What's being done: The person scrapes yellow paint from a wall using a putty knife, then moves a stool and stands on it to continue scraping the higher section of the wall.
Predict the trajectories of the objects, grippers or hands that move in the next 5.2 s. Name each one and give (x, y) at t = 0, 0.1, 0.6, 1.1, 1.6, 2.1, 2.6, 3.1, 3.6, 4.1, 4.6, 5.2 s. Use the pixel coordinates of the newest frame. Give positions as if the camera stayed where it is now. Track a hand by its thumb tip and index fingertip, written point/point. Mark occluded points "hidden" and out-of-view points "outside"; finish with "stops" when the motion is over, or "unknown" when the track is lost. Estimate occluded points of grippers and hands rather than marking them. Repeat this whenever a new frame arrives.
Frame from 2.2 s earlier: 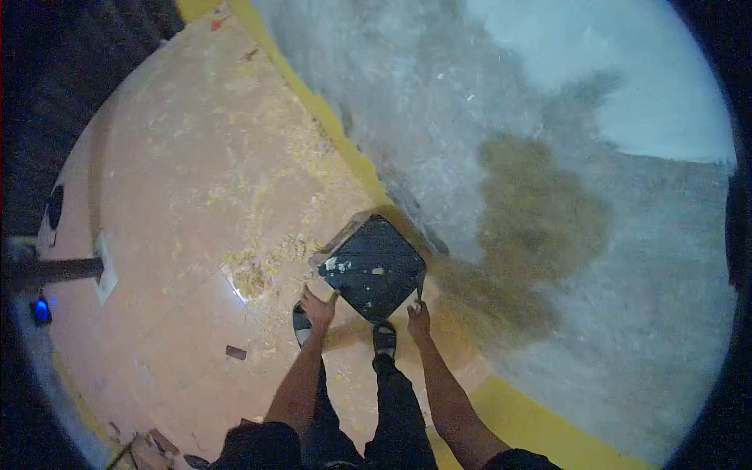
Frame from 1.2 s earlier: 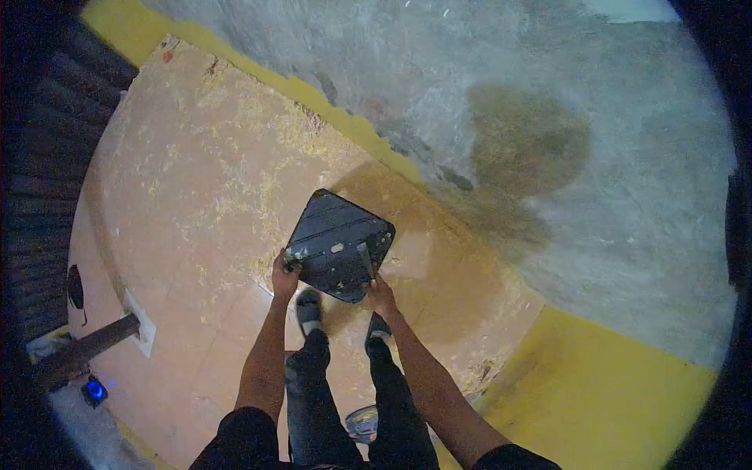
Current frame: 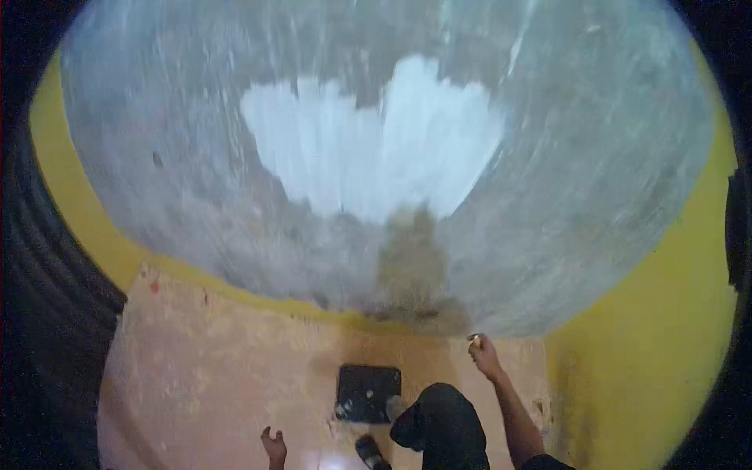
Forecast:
putty knife with yellow handle: (476, 341) (491, 305) (499, 35) (450, 20) hidden hidden hidden hidden hidden hidden hidden hidden
left hand: (279, 429)/(268, 425) (278, 391)/(267, 384) (383, 25)/outside outside unknown
right hand: (469, 345)/(470, 340) (486, 312)/(487, 302) (495, 50)/(506, 45) (445, 29)/(451, 27) unknown

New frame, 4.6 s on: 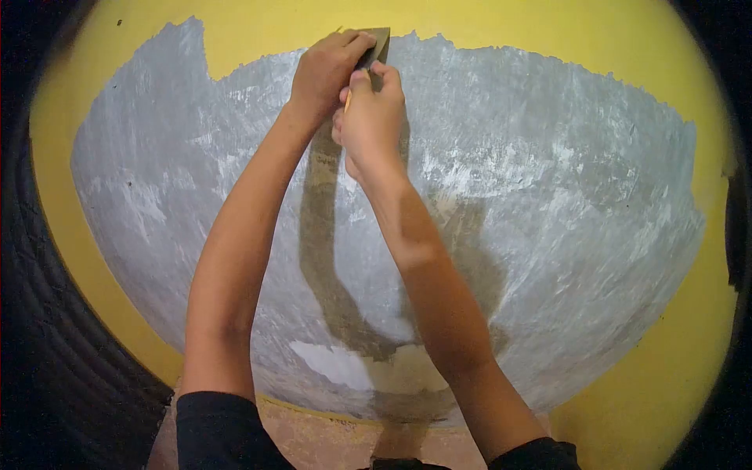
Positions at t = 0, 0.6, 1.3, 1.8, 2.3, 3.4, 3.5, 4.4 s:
putty knife with yellow handle: (369, 63) (380, 66) (402, 68) (412, 66) (415, 86) (423, 99) (434, 100) (467, 82)
left hand: (366, 68)/(371, 51) (376, 68)/(380, 51) (388, 65)/(402, 45) (405, 67)/(411, 50) (411, 76)/(420, 57) (412, 91)/(426, 71) (427, 88)/(442, 70) (461, 74)/(475, 57)
right hand: (358, 77)/(367, 68) (374, 81)/(379, 71) (396, 73)/(399, 69) (401, 76)/(406, 71) (410, 96)/(413, 91) (415, 112)/(420, 104) (426, 111)/(432, 102) (471, 90)/(469, 84)

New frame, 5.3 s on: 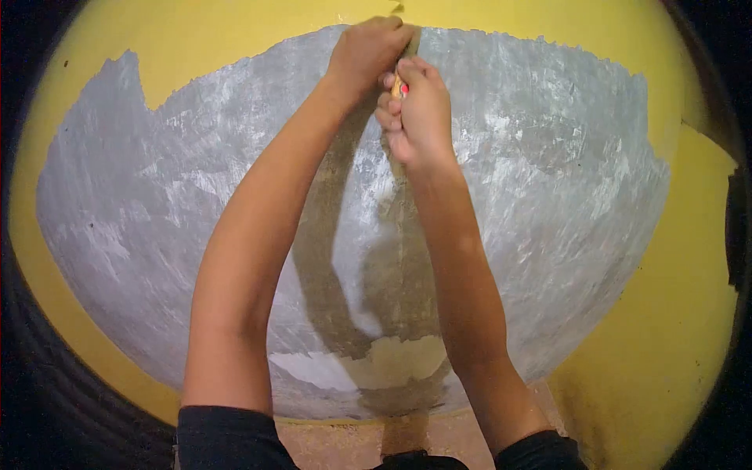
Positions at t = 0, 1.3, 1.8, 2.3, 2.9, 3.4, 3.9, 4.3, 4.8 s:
putty knife with yellow handle: (405, 60) (412, 61) (413, 64) (402, 58) (397, 55) (403, 61) (401, 58) (408, 58) (354, 100)
left hand: (395, 52)/(402, 37) (396, 52)/(406, 37) (400, 57)/(406, 44) (391, 53)/(396, 37) (389, 45)/(388, 37) (395, 44)/(397, 37) (390, 46)/(399, 28) (393, 52)/(402, 25) (350, 115)/(338, 66)
right hand: (406, 58)/(405, 54) (412, 66)/(412, 57) (413, 75)/(412, 67) (400, 68)/(402, 59) (399, 63)/(396, 58) (405, 68)/(404, 61) (404, 64)/(400, 59) (416, 68)/(414, 60) (358, 115)/(350, 105)

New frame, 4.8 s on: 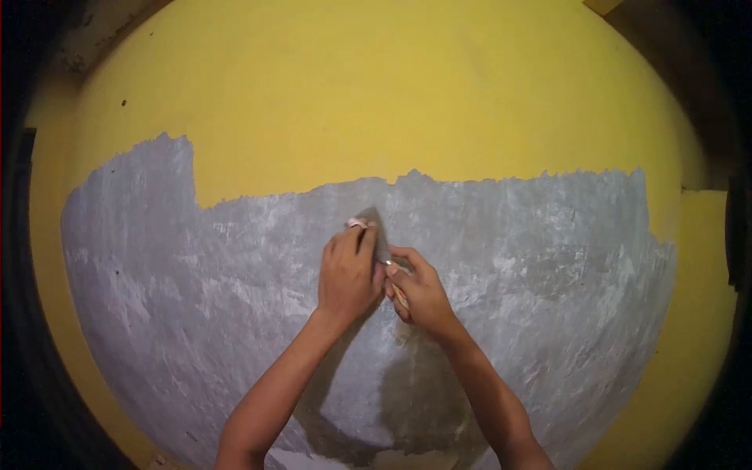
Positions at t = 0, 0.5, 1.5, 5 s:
putty knife with yellow handle: (383, 254) (386, 222) (383, 217) hidden
left hand: (378, 264)/(372, 223) (382, 216)/(392, 196) (380, 218)/(388, 199) unknown
right hand: (385, 269)/(379, 257) (383, 234)/(382, 226) (378, 229)/(378, 221) unknown

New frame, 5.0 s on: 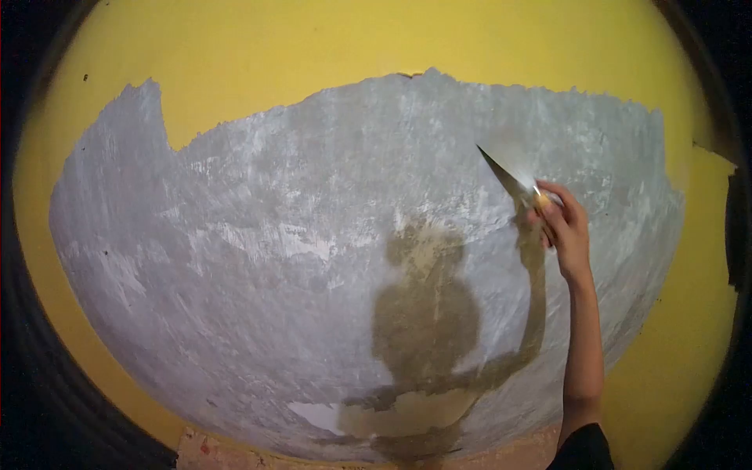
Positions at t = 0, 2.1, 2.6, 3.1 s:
putty knife with yellow handle: hidden (311, 326) outside outside

